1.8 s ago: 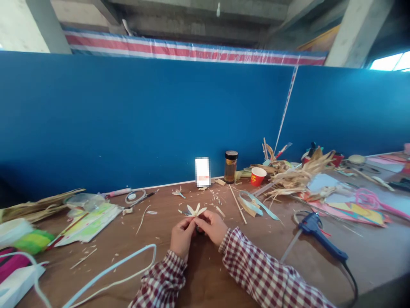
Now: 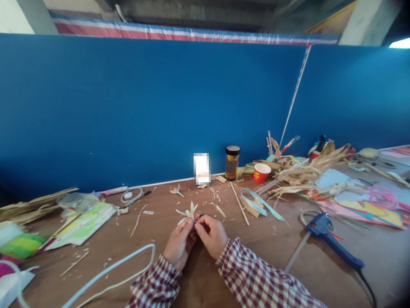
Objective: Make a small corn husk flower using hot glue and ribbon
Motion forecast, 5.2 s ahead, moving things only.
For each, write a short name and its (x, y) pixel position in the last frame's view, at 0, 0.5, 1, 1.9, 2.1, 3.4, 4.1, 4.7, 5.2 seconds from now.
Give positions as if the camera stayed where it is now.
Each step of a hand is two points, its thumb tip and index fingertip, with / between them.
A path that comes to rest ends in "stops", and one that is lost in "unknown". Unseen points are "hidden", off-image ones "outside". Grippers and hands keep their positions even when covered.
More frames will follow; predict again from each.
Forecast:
corn husk flower: (190, 214) (189, 214) (183, 213) stops
light blue ribbon: (260, 202) (260, 202) (260, 202) (260, 202) (260, 202) (260, 204) (252, 207) (220, 228) (231, 218)
left hand: (194, 220)/(197, 216) (195, 220)/(197, 218) (189, 217)/(191, 214) (188, 218)/(189, 214) stops
right hand: (197, 224)/(196, 230) (196, 225)/(196, 232) (198, 234)/(210, 245) (322, 254)/(320, 259) (328, 249)/(326, 238) (268, 204)/(263, 203) (263, 211)/(258, 210) (208, 228)/(200, 216) (205, 247)/(206, 243)

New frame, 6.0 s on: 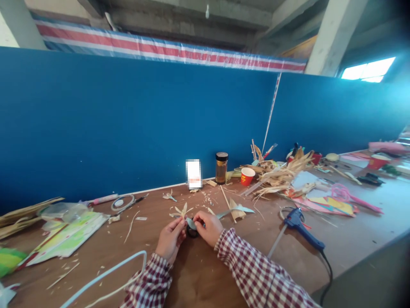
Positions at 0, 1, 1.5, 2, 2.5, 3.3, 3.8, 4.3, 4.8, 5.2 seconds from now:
corn husk flower: (182, 212) (173, 210) (165, 211) (173, 212) (179, 211) (177, 210) (167, 211) (173, 210) (184, 212) (189, 213)
light blue ribbon: (221, 216) (202, 222) (214, 211) (215, 213) (209, 214) (220, 211) stops
left hand: (187, 221)/(186, 216) (181, 218)/(179, 214) (172, 219)/(170, 213) (178, 219)/(178, 215) (183, 219)/(182, 215) (181, 219)/(181, 214) (171, 218)/(173, 213) (178, 218)/(180, 213) (188, 220)/(190, 215) (192, 222)/(194, 218)
right hand: (197, 222)/(194, 222) (225, 225)/(223, 223) (248, 206)/(251, 209) (246, 201)/(248, 198) (228, 201)/(230, 199) (189, 226)/(185, 223) (251, 185)/(248, 189) (222, 202)/(222, 197) (190, 223)/(188, 223) (192, 225)/(193, 230)

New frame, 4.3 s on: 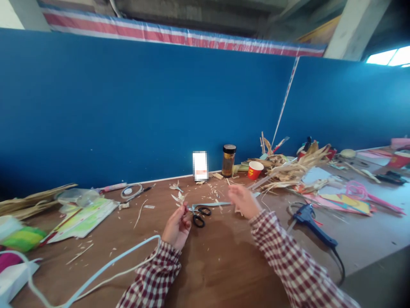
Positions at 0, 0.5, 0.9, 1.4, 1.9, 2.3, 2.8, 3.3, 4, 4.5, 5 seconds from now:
corn husk flower: (180, 199) (191, 202) (196, 203) (195, 206) (197, 204) (198, 204) (195, 207) (195, 205) (194, 205) (196, 204) (192, 203)
blue hot glue gun: (307, 217) (307, 217) (307, 217) (307, 217) (307, 217) (307, 217) (307, 217) (307, 217) (311, 217) (317, 201) (241, 205)
left hand: (184, 207)/(186, 203) (195, 210)/(197, 205) (199, 212)/(201, 208) (199, 213)/(199, 213) (196, 210)/(196, 204) (194, 210)/(195, 210) (200, 214)/(200, 212) (199, 213)/(199, 210) (199, 216)/(197, 211) (200, 214)/(198, 211) (196, 211)/(196, 210)
right hand: (229, 194)/(229, 189) (196, 213)/(195, 213) (198, 214)/(200, 220) (198, 217)/(200, 223) (200, 215)/(201, 221) (201, 215)/(201, 221) (198, 219)/(200, 224) (205, 221)/(203, 219) (309, 224)/(313, 218) (319, 205)/(316, 200) (237, 216)/(230, 213)

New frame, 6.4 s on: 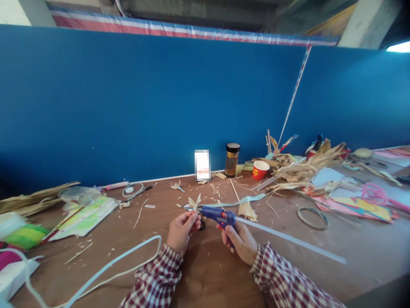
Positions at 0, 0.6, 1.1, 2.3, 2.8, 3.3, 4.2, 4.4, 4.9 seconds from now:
blue hot glue gun: (221, 217) (221, 217) (221, 217) (222, 217) (222, 216) (222, 216) (222, 217) (221, 218) (235, 211)
right hand: (226, 225)/(220, 234) (226, 224)/(220, 232) (226, 223)/(221, 231) (225, 223)/(222, 232) (226, 222)/(223, 233) (225, 223)/(223, 238) (225, 224)/(223, 238) (225, 224)/(224, 239) (237, 224)/(235, 212)

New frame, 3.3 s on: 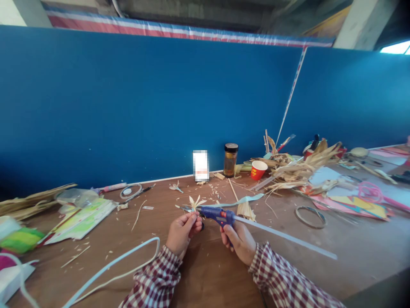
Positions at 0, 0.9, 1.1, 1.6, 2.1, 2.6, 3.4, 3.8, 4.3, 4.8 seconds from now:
corn husk flower: (194, 205) (194, 206) (194, 206) (193, 204) (194, 203) (178, 198) (179, 198) (185, 199) (178, 200) (178, 199)
light blue ribbon: (230, 204) (230, 204) (230, 204) (230, 204) (230, 204) (230, 204) (233, 203) (229, 207) (230, 208) (197, 264)
blue hot glue gun: (220, 216) (220, 218) (220, 218) (233, 212) (306, 214) (315, 223) stops
left hand: (199, 214)/(200, 214) (199, 215)/(200, 215) (199, 214)/(200, 215) (196, 214)/(197, 213) (198, 217)/(195, 212) (185, 211)/(182, 206) (184, 209)/(182, 206) (189, 211)/(187, 209) (186, 211)/(185, 209) (185, 209)/(183, 209)
right hand: (224, 224)/(222, 238) (223, 225)/(222, 239) (224, 225)/(222, 239) (236, 224)/(234, 212) (317, 227)/(313, 214) unknown

